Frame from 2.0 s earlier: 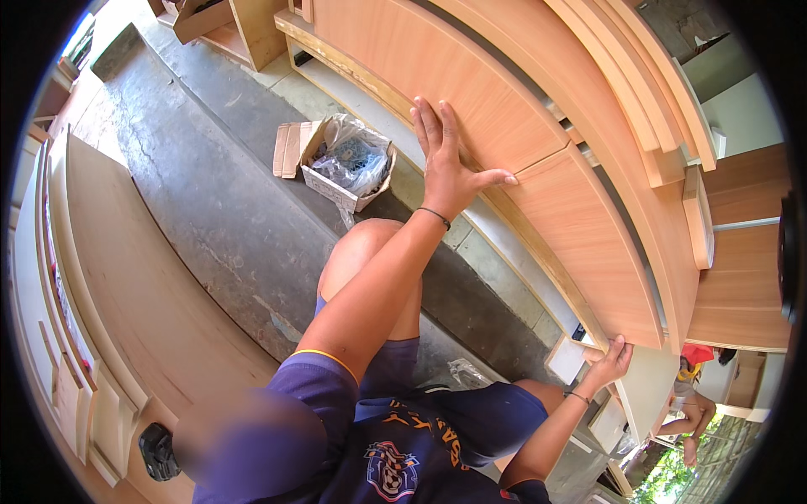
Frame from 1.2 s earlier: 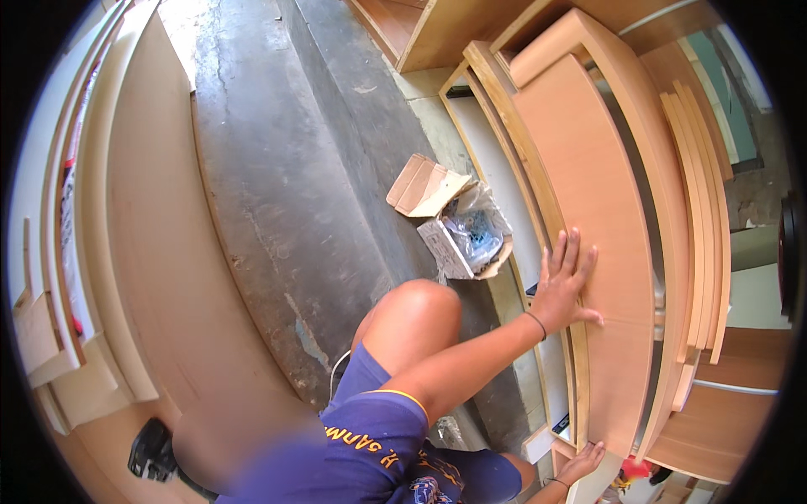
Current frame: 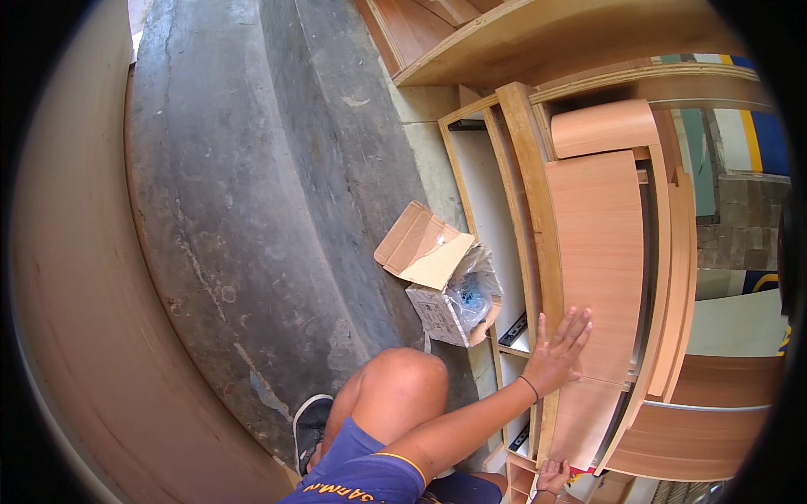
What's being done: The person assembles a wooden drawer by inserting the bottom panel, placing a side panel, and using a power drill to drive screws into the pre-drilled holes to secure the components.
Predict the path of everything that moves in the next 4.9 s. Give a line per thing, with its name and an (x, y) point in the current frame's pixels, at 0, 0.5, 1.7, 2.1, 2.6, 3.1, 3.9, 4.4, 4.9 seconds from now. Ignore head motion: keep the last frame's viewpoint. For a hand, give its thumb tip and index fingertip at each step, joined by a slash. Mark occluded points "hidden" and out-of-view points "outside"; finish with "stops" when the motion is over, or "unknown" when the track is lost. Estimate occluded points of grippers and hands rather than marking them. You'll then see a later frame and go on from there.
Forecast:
peach wood-grain drawer front panel: (598, 258) (591, 260) (589, 279) (586, 280) (585, 280) (585, 279) (586, 279) (599, 283) (593, 281)
peach wood-grain drawer front panel: (584, 425) (578, 425) (545, 394) (544, 396) (546, 399) (550, 400) (542, 393) (545, 391) (546, 399)
left hand: (577, 377)/(590, 322) (574, 378)/(586, 324) (559, 355)/(574, 299) (557, 358)/(575, 305) (557, 360)/(576, 307) (557, 361)/(575, 306) (549, 350)/(573, 300) (553, 347)/(580, 303) (555, 355)/(582, 311)
right hand: (567, 460)/(563, 458) (566, 463)/(561, 457) (554, 454)/(552, 449) stops

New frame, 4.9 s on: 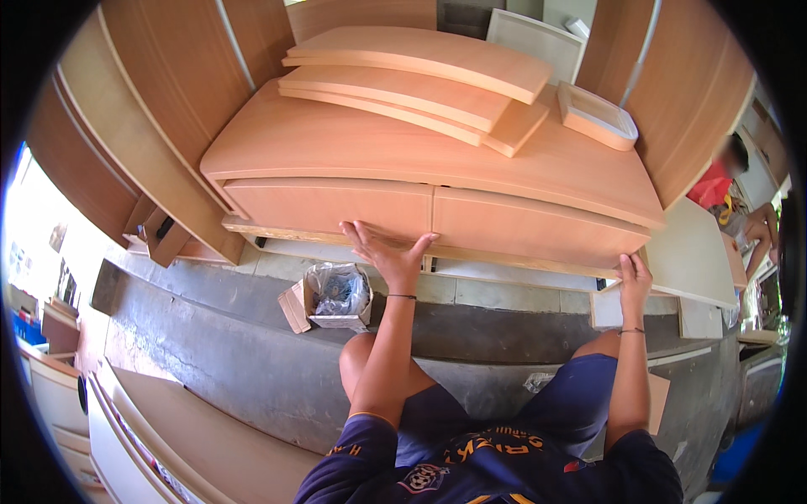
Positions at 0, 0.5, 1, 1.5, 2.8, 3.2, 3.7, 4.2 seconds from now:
peach wood-grain drawer front panel: (330, 205) (333, 201) (336, 206) (336, 200) (334, 199) (334, 202) (343, 184) (347, 176)
peach wood-grain drawer front panel: (542, 232) (546, 223) (545, 225) (543, 218) (542, 217) (557, 213) (599, 211) (607, 213)
left hand: (432, 235)/(355, 221) (438, 234)/(356, 221) (437, 235)/(356, 220) (439, 235)/(357, 220) (434, 234)/(357, 219) (437, 233)/(359, 218) (455, 230)/(380, 211) (456, 228)/(384, 209)
right hand: (623, 255)/(624, 252) (627, 254)/(625, 249) (626, 253)/(625, 248) (615, 262)/(630, 248) (623, 252)/(632, 240) (615, 250)/(632, 242) (615, 252)/(648, 238) (610, 255)/(645, 238)

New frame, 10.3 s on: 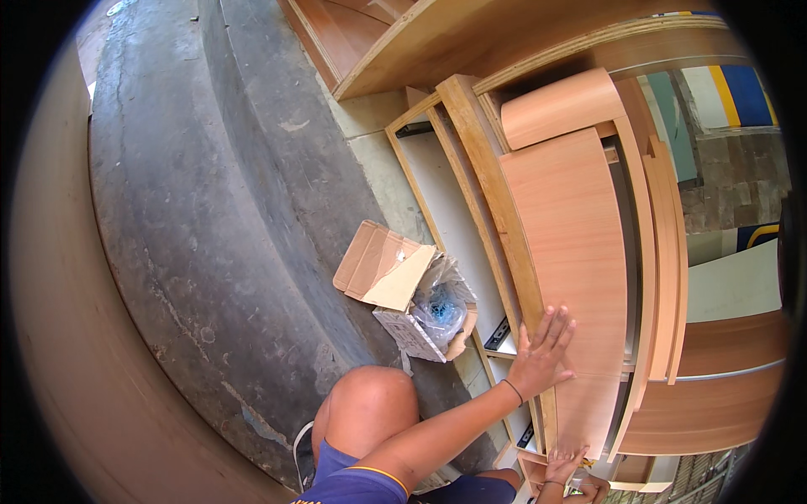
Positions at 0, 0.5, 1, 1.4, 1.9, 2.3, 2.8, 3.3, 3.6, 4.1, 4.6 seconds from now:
peach wood-grain drawer front panel: (572, 242) (561, 234) (562, 271) (567, 281) (566, 281) hidden hidden hidden (569, 282) (567, 275) (596, 262)
peach wood-grain drawer front panel: (586, 415) (573, 404) (548, 411) (546, 395) (542, 390) (545, 390) (543, 389) (543, 387) (544, 389) (540, 392) (576, 412)
left hand: (570, 373)/(573, 319) (564, 371)/(564, 315) (557, 370)/(565, 316) (552, 361)/(567, 311) (549, 360)/(562, 307) unknown
right hand: (589, 449)/(580, 444) (578, 450)/(576, 445) (562, 447)/(566, 446) (559, 445)/(565, 440) (551, 448)/(565, 441) (551, 449)/(567, 442) (553, 449)/(558, 444) (562, 452)/(561, 448) (563, 453)/(561, 449) (561, 452)/(558, 448) (561, 446)/(563, 441)

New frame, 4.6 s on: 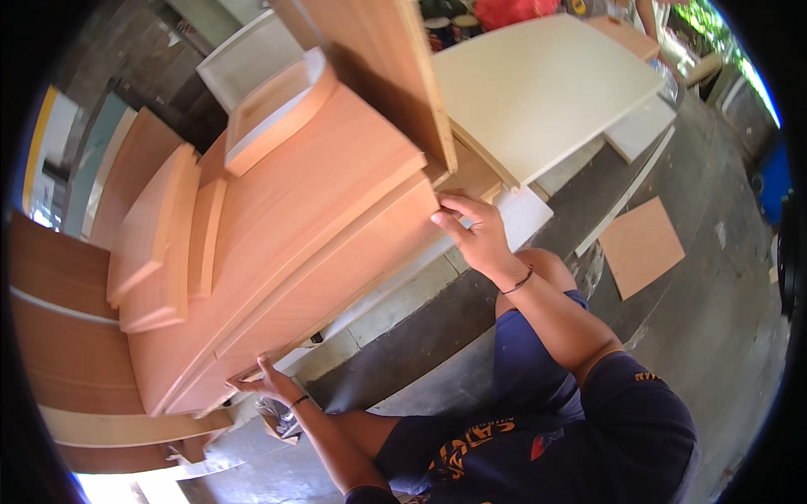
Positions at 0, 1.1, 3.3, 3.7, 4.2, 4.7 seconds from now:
peach wood-grain drawer front panel: (325, 280) (414, 255) (289, 271) (296, 268) (300, 264) (309, 237)
left hand: (259, 353)/(228, 379) (243, 351)/(229, 354) (251, 353)/(222, 380) (252, 351)/(223, 378) (249, 350)/(221, 375) (279, 317)/(260, 323)
right hand: (437, 215)/(436, 201) (472, 233)/(477, 211) (575, 307)/(565, 327) (572, 315)/(563, 330) (572, 315)/(562, 330) (527, 297)/(542, 262)

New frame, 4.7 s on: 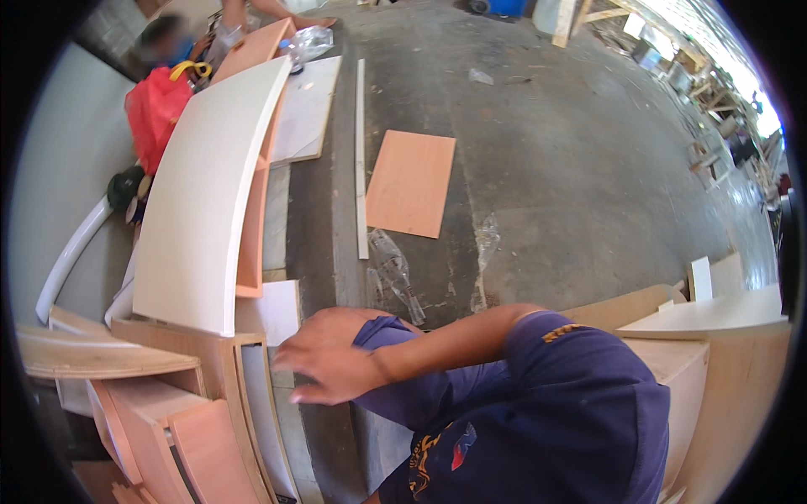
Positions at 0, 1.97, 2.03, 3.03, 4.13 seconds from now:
peach wood-grain drawer front panel: (212, 454) (231, 462) (233, 463) (187, 248) (210, 211)
right hand: (298, 394)/(279, 364) (226, 405)/(213, 390) (229, 407)/(215, 392) (331, 210)/(303, 206) (275, 182)/(272, 186)

